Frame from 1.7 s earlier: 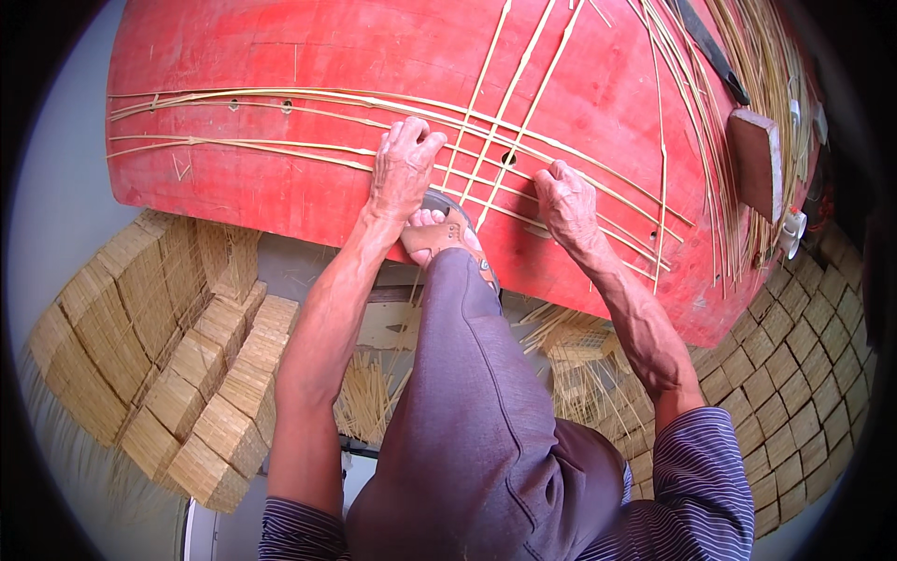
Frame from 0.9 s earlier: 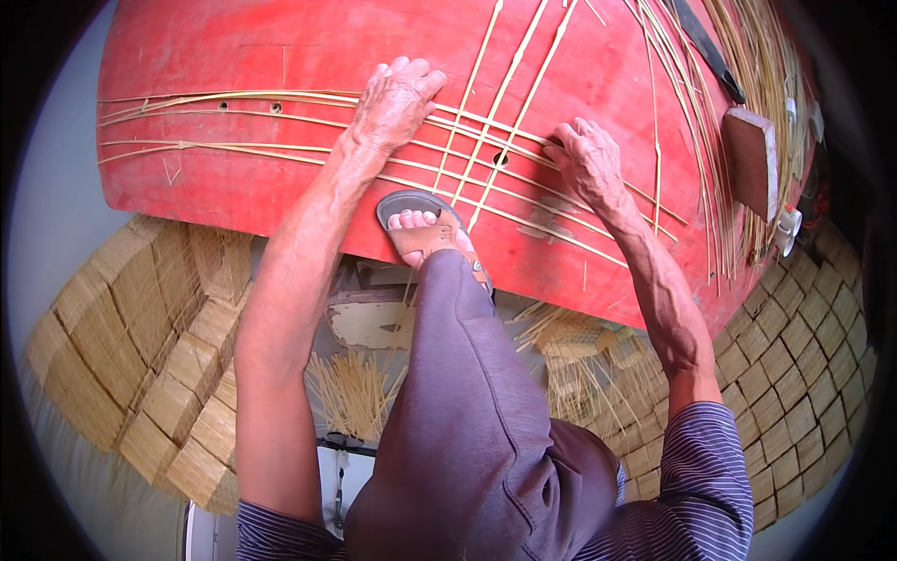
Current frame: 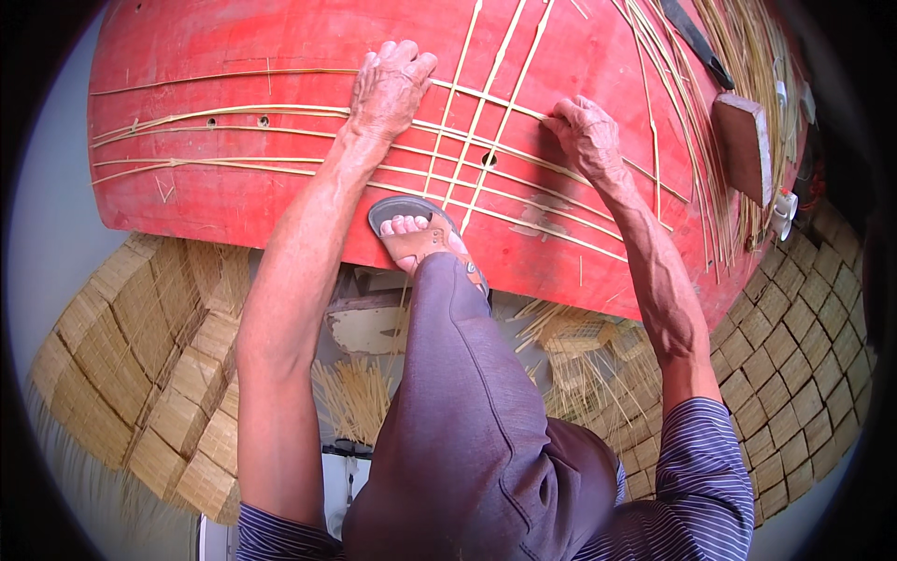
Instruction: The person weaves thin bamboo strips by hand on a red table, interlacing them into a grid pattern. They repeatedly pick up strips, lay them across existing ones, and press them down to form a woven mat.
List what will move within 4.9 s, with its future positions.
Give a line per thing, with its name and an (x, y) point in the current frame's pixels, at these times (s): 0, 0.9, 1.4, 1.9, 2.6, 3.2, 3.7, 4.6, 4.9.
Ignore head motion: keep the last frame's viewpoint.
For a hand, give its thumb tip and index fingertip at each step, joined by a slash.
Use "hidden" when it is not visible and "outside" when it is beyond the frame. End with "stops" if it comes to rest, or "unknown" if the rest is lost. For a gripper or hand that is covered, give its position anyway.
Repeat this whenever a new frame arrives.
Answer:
thin bamboo strip: (418, 79) (342, 97) stops
thin bamboo strip: (415, 122) (416, 104) (417, 104) (356, 98) stops
thin bamboo strip: (399, 189) (399, 189) (399, 189) (399, 189) (349, 174) (336, 176) (328, 179) stops
left hand: (429, 76)/(426, 68) (414, 95)/(411, 95) (413, 96)/(413, 92) (402, 155)/(390, 143) (383, 163)/(377, 152) (380, 155)/(379, 152) (429, 211)/(415, 201) (451, 216)/(442, 214) (452, 216)/(445, 218)
right hand: (549, 121)/(562, 119) (542, 142)/(548, 142) (540, 141)/(548, 140) (554, 179)/(570, 181) (571, 194)/(571, 195) (571, 180)/(574, 180) (551, 86)/(554, 86) (511, 58)/(510, 52) (512, 51)/(513, 47)

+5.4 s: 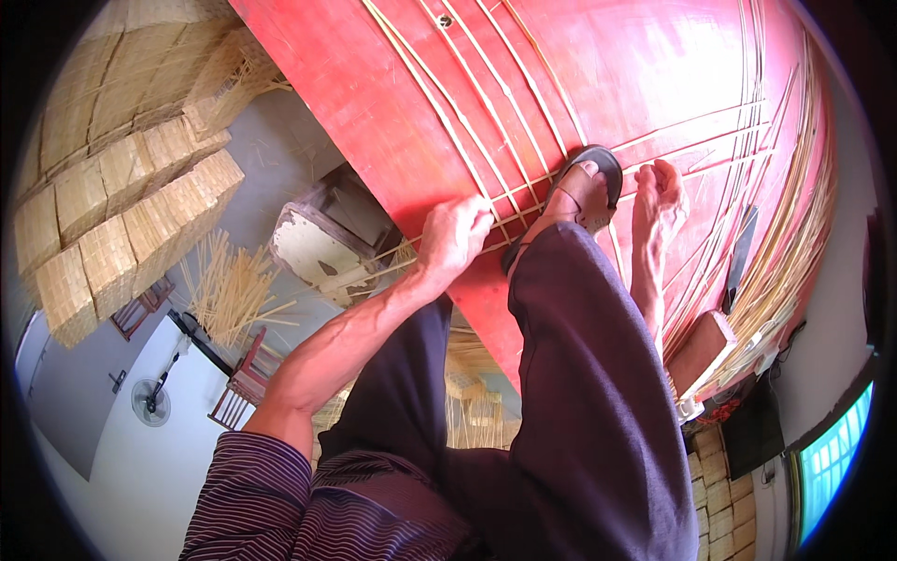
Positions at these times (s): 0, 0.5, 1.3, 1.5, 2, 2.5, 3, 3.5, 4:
thin bamboo strip: (693, 315) (693, 315) (693, 315) (693, 315) (693, 315) (706, 229) (777, 245) (697, 93) (674, 103)
thin bamboo strip: (568, 105) (568, 105) (568, 105) (590, 98) (636, 84) (656, 68) (643, 118) (660, 111) (660, 92)
thin bamboo strip: (524, 123) (524, 123) (491, 53) (528, 72) (587, 95) (598, 77) (585, 123) (600, 116) (599, 98)
thin bamboo strip: (482, 149) (440, 77) (470, 40) (539, 45) (643, 91) (673, 73) (613, 146) (640, 139) (651, 122)
left hand: (485, 215)/(483, 208) (452, 115)/(446, 114) (501, 90)/(509, 81) (478, 46)/(502, 39) (504, 44)/(521, 23) (477, 1)/outside outside outside outside
right hand: (649, 166)/(653, 161) (529, 149)/(538, 142) (573, 121)/(569, 117) (555, 113)/(558, 109) (648, 186)/(656, 185) (644, 302)/(649, 301) (714, 280)/(711, 277) (667, 220)/(659, 220) (703, 221)/(707, 225)

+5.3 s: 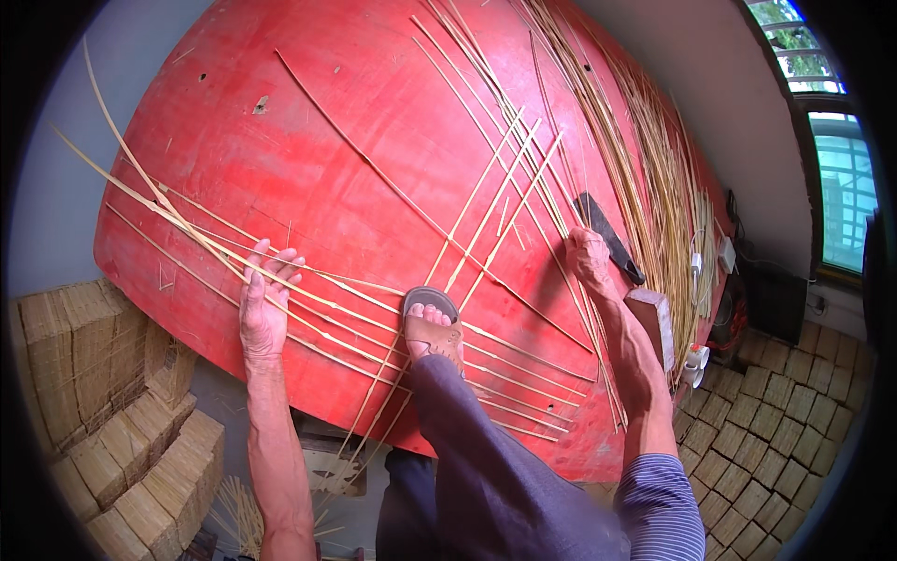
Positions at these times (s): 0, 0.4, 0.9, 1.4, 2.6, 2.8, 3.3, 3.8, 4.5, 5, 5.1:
thin bamboo strip: (540, 154) (551, 167) (550, 174) (558, 194) (364, 288) (271, 285) (317, 266) (362, 260) (372, 257) stops
thin bamboo strip: (350, 279) (350, 279) (346, 277) (344, 280) (345, 285) (343, 279) (339, 263) stops
left hand: (255, 274)/(267, 240) (252, 272)/(269, 240) (250, 271)/(266, 239) (251, 269)/(266, 238) (255, 268)/(284, 243) (255, 275)/(282, 247) (235, 321)/(241, 315) (262, 389)/(266, 380) (258, 414)/(267, 404) (297, 377)/(291, 370) (309, 364)/(297, 352)
right hand: (571, 237)/(574, 237) (573, 230)/(576, 233) (563, 226)/(568, 228) (573, 224)/(574, 229) (424, 188)/(419, 189) (330, 277)/(327, 269) (433, 231)/(447, 228) (393, 220)/(400, 219) (391, 218)/(397, 217) (393, 224)/(394, 220) (394, 228)/(394, 223)

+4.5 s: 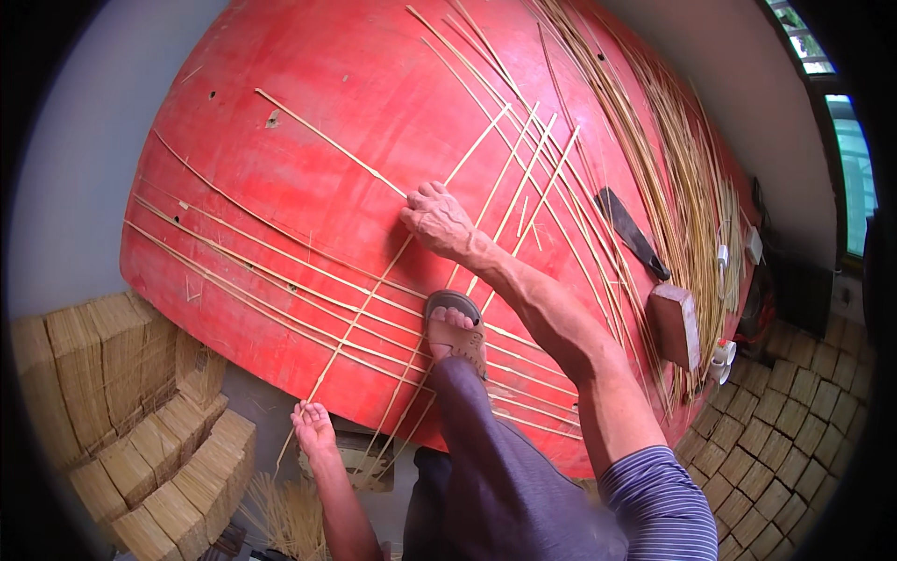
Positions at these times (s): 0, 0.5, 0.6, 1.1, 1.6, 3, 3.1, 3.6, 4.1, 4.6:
thin bamboo strip: (392, 264) (390, 266) (393, 267) (392, 270) (364, 319) (352, 358) stops
thin bamboo strip: (356, 286) (356, 286) (356, 286) (356, 286) (356, 286) (356, 286) (356, 286) (356, 286) (356, 286) (315, 289)
thin bamboo strip: (341, 318) (341, 318) (341, 318) (341, 318) (341, 318) (341, 318) (341, 318) (341, 318) (316, 301) (307, 323)
thin bamboo strip: (327, 346) (327, 346) (327, 346) (327, 346) (327, 346) (327, 346) (327, 352) (308, 357) (284, 327) (275, 345)
left hand: (288, 414)/(297, 404) (325, 380)/(319, 373) (336, 367)/(325, 356) (344, 371)/(333, 358) (366, 380)/(359, 366) (314, 349)/(317, 344) (314, 346)/(317, 341) (311, 336)/(312, 330) (312, 307)/(319, 297) (277, 309)/(291, 283)
right hand: (411, 223)/(417, 221) (414, 228)/(415, 224) (415, 233)/(414, 227) (409, 238)/(409, 233) (420, 244)/(425, 237) (385, 303)/(394, 293) (384, 300)/(392, 291) (384, 293)/(386, 288) (380, 297)/(385, 294) (372, 308)/(372, 305)

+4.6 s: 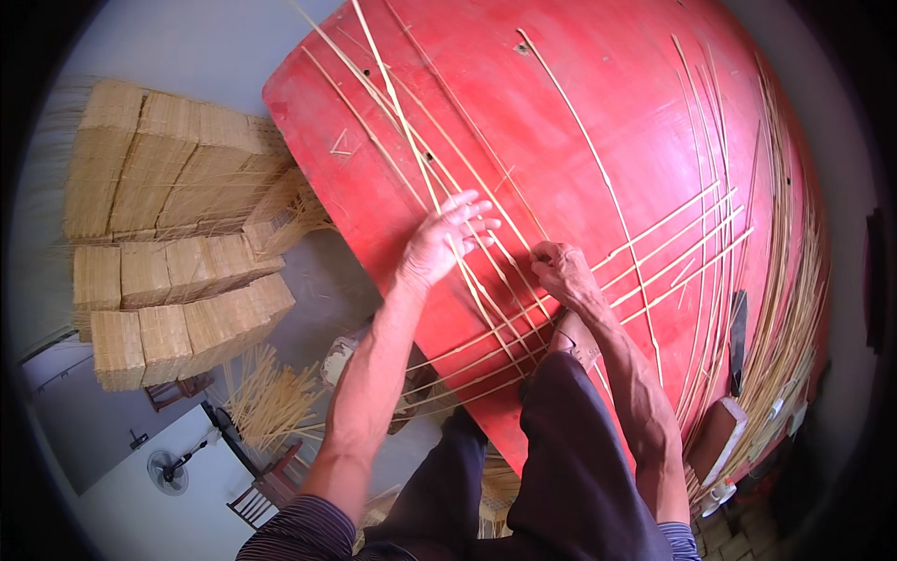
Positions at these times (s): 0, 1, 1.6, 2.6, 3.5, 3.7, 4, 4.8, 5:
thin bamboo strip: (617, 208) (650, 220) (673, 265) (665, 374) (746, 147) (720, 166) (609, 175) (540, 98) (481, 105)
thin bamboo strip: (505, 215) (534, 230) (542, 241) (541, 242) (539, 238) stops
thin bamboo strip: (476, 240) (512, 251) (522, 266) (521, 267) (514, 265) (508, 261) (516, 262) (520, 263) (512, 259)
thin bamboo strip: (450, 241) (493, 261) (508, 282) (505, 282) (489, 274) (483, 270) (495, 270) (497, 269) (487, 266)
left hand: (462, 208)/(480, 194) (477, 186)/(492, 159) (471, 187)/(485, 158) (470, 184)/(489, 160) (476, 198)/(491, 177) (474, 202)/(489, 179) (482, 207)/(497, 181) (501, 214)/(512, 187) (502, 215)/(511, 187)
right hand: (538, 265)/(536, 262) (671, 356)/(674, 358) (674, 373)/(671, 365) (649, 537)/(649, 542) (771, 290)/(777, 297) (681, 166)/(686, 172) (559, 178)/(560, 182) (588, 135)/(582, 122) (579, 149)/(577, 137)

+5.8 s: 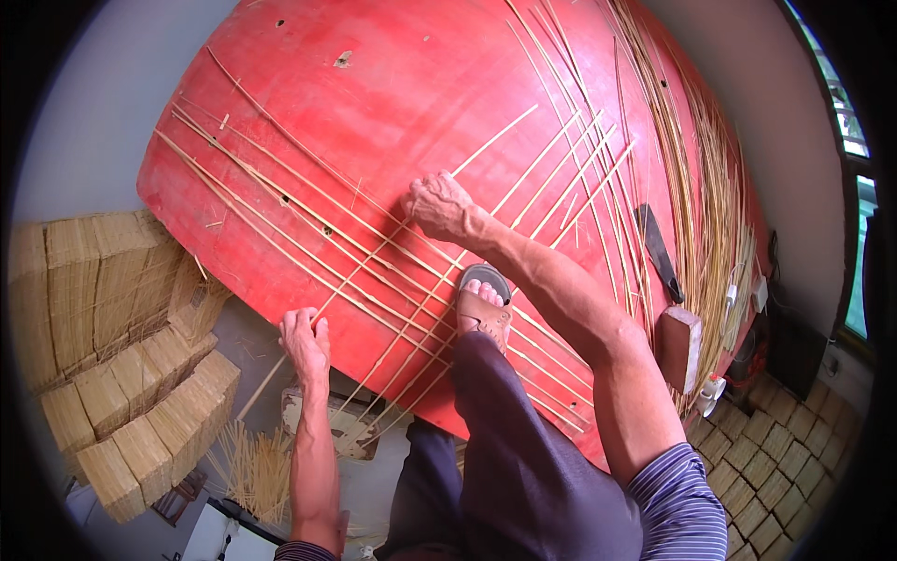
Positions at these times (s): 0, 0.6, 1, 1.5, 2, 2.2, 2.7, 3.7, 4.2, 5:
thin bamboo strip: (381, 247) (394, 253) (377, 270) (391, 269) (399, 271) (402, 288) (409, 281) (411, 284) (423, 274) (432, 225)
left hand: (319, 319)/(311, 311) (334, 324)/(333, 324) (327, 332)/(325, 332) (346, 329)/(340, 321) (370, 329)/(362, 312) (384, 335)/(378, 323) (398, 327)/(384, 311) (400, 327)/(387, 311) (400, 326)/(389, 308) (382, 308)/(374, 309)
right hand: (415, 212)/(420, 210) (429, 214)/(434, 209) (417, 212)/(416, 203) (442, 204)/(440, 202) (435, 228)/(433, 226) (444, 238)/(433, 234) (449, 233)/(440, 231) (447, 245)/(443, 243) (451, 254)/(446, 245) (517, 340)/(521, 339)

